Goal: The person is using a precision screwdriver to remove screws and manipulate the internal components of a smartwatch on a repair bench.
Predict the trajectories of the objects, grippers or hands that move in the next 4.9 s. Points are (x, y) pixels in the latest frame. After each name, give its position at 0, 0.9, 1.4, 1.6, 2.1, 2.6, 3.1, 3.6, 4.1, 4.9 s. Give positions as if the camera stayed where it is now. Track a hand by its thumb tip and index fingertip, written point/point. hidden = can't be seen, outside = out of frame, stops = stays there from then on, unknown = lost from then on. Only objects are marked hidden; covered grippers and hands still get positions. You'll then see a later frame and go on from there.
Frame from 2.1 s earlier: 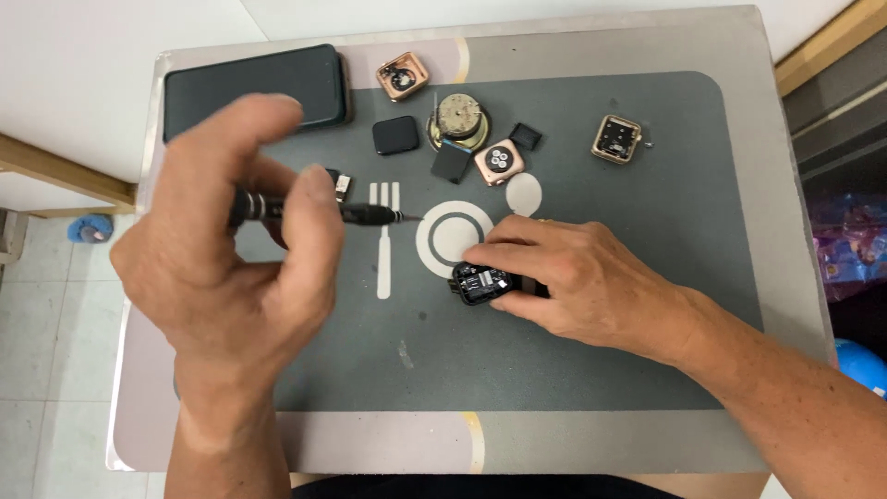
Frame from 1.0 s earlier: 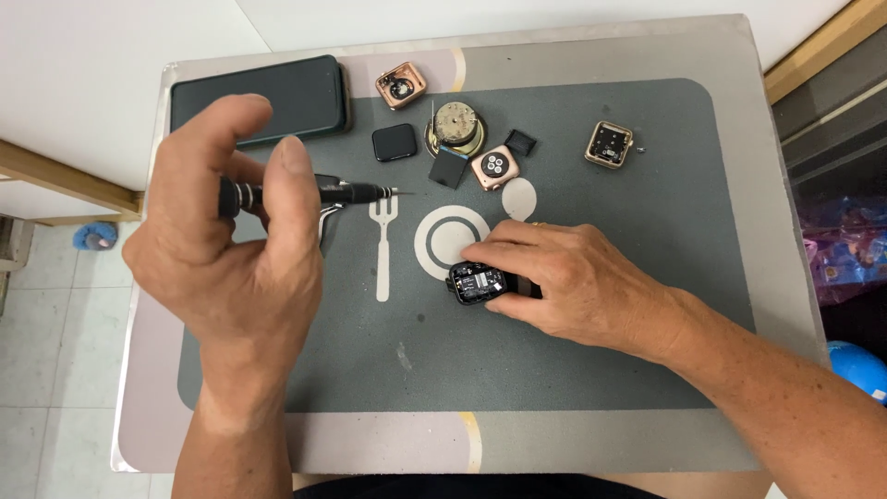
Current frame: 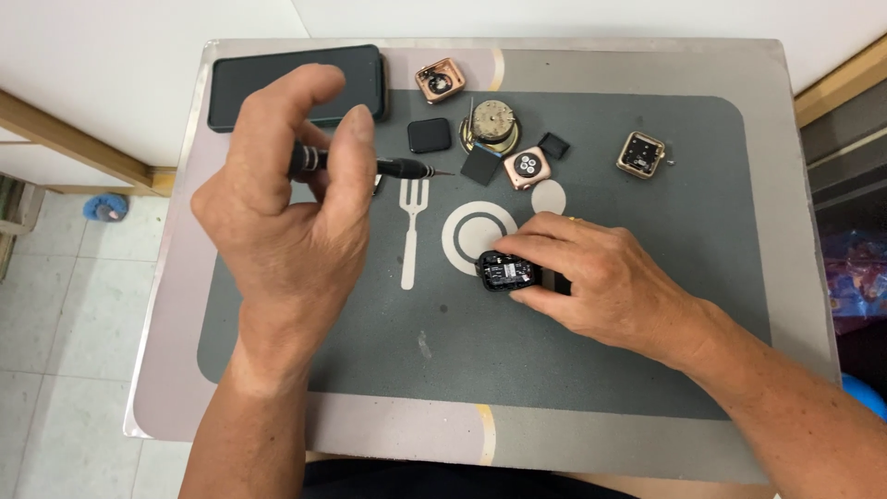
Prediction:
black precision screwdriver: (371, 165) (383, 168) (417, 148) (428, 135) (452, 121) (463, 121) (423, 125) (453, 168) (491, 197) (494, 195)
left hand: (347, 112)/(335, 90) (364, 114)/(357, 103) (409, 124)/(400, 107) (423, 114)/(413, 94) (449, 108)/(440, 79) (451, 109)/(445, 81) (401, 95)/(402, 87) (438, 134)/(432, 117) (482, 176)/(472, 147) (484, 173)/(477, 147)
right hand: (517, 287)/(494, 243) (517, 292)/(495, 249) (512, 295)/(499, 243) (514, 297)/(499, 244) (512, 296)/(493, 247) (513, 297)/(493, 249) (516, 311)/(497, 252) (567, 210)/(572, 170) (570, 206)/(557, 205) (569, 211)/(556, 198)

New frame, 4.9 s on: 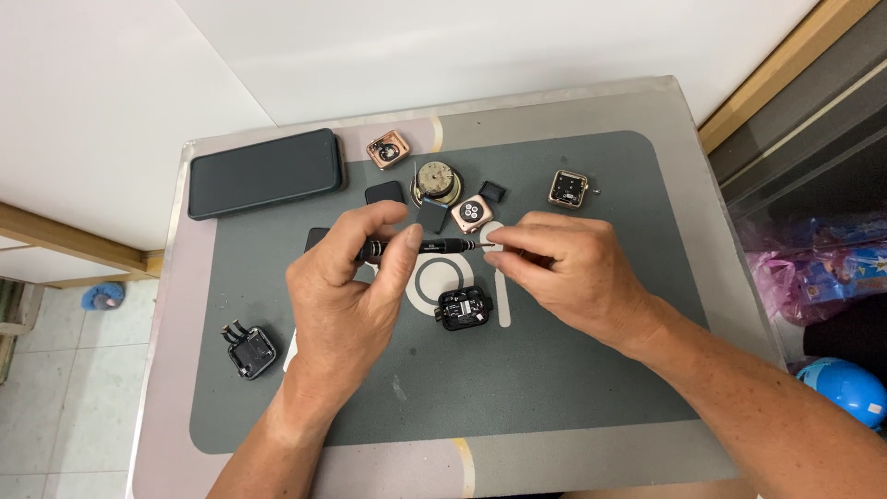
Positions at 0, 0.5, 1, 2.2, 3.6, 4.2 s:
black precision screwdriver: (423, 247) (420, 247) (445, 260) (452, 256) (426, 288) hidden
opened black smartwatch body: (463, 309) (463, 309) (463, 309) (463, 309) (464, 300) (482, 302)
left hand: (412, 230)/(401, 210) (403, 230)/(392, 210) (434, 264)/(419, 254) (428, 257)/(434, 244) (404, 267)/(423, 237) (438, 282)/(478, 267)
right hand: (501, 247)/(486, 238) (522, 215)/(506, 225) (533, 208)/(516, 227) (525, 218)/(516, 243) (477, 319)/(467, 280) (483, 300)/(495, 292)

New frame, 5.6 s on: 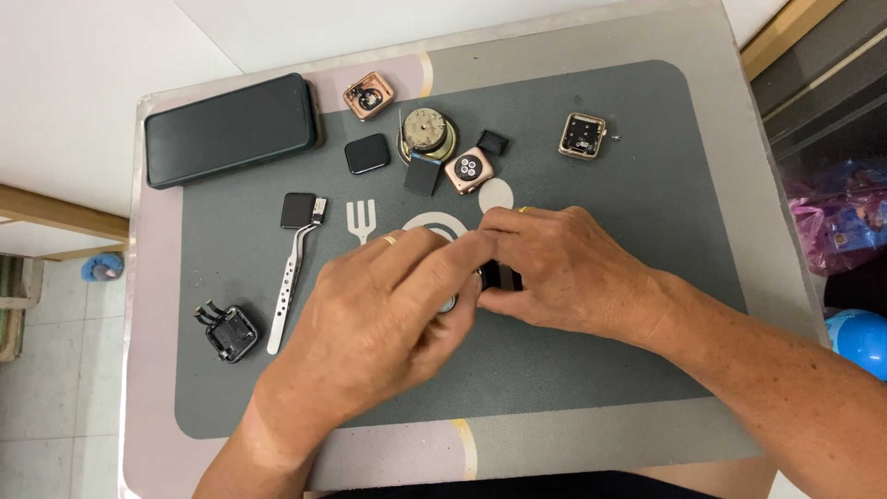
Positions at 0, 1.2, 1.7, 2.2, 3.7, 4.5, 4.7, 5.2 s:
left hand: (460, 263)/(485, 249) (484, 261)/(466, 241) (450, 248)/(465, 226) (455, 254)/(480, 242) (487, 269)/(468, 256) (467, 270)/(493, 228) (493, 278)/(485, 220) (461, 256)/(486, 234)
right hand: (484, 277)/(479, 254) (477, 280)/(474, 252) (474, 290)/(461, 244) (475, 291)/(485, 260) (487, 283)/(482, 260) (475, 282)/(498, 270) (477, 286)/(484, 265) (472, 288)/(486, 263)

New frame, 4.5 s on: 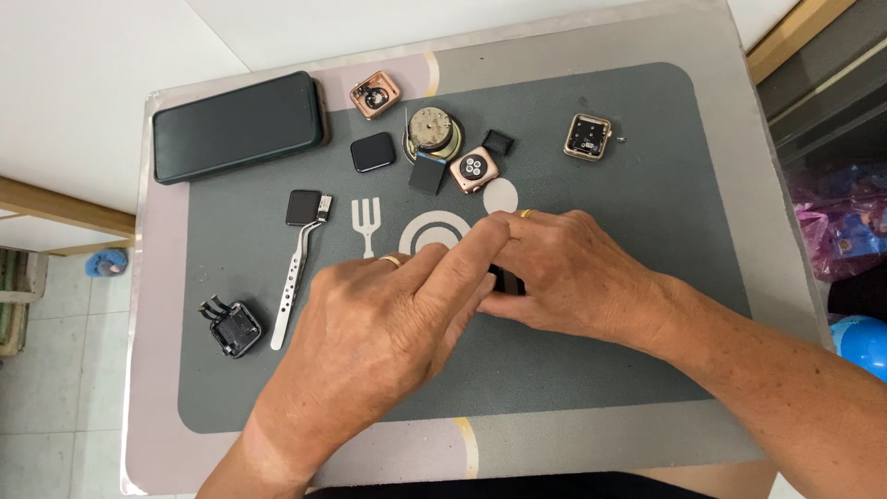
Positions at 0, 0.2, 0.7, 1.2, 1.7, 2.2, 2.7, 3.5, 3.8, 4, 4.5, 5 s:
left hand: (471, 268)/(498, 227) (497, 276)/(490, 218) (466, 254)/(491, 233) (500, 269)/(481, 256) (466, 261)/(487, 248) (483, 258)/(487, 248) (478, 259)/(494, 235) (481, 265)/(484, 245) (483, 267)/(483, 236) (462, 263)/(487, 249) (483, 265)/(472, 244) (453, 257)/(477, 248)
right hand: (478, 281)/(501, 269) (480, 285)/(487, 264) (475, 288)/(490, 262) (486, 282)/(494, 260) (484, 281)/(494, 259) (488, 285)/(495, 268) (478, 295)/(488, 270) (478, 286)/(484, 269) (478, 286)/(479, 267) (479, 289)/(504, 271) (483, 283)/(491, 270) (476, 295)/(483, 268)

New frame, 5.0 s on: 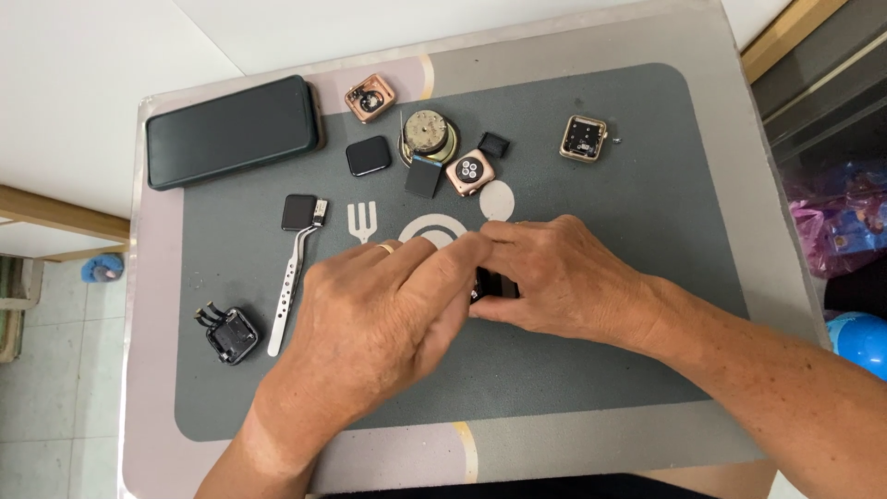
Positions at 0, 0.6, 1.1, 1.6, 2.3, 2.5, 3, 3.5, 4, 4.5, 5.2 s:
left hand: (449, 261)/(472, 252) (461, 258)/(468, 247) (478, 269)/(470, 247) (451, 260)/(475, 246) (464, 260)/(478, 250) (468, 257)/(482, 246) (470, 263)/(486, 240) (456, 260)/(473, 243) (484, 272)/(473, 247) (474, 270)/(469, 251) (478, 269)/(469, 258)
right hand: (473, 298)/(480, 270) (470, 298)/(472, 269) (468, 301)/(460, 256) (473, 301)/(476, 267) (476, 290)/(483, 270) (471, 298)/(480, 272) (479, 284)/(494, 278) (472, 282)/(491, 275) (478, 282)/(484, 270) (470, 284)/(475, 268) (477, 279)/(491, 276)

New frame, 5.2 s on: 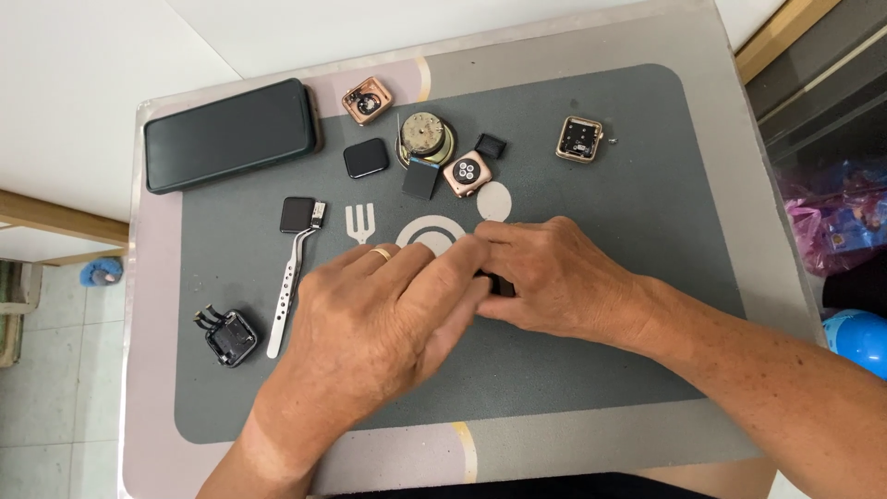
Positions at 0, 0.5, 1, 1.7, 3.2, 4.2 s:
left hand: (473, 269)/(464, 258) (448, 263)/(466, 251) (468, 271)/(469, 257) (460, 267)/(468, 253) (448, 264)/(470, 244) (467, 259)/(468, 233)
right hand: (474, 280)/(488, 276) (467, 291)/(484, 274) (479, 279)/(486, 275) (466, 286)/(484, 276) (468, 289)/(485, 280) (462, 291)/(470, 272)

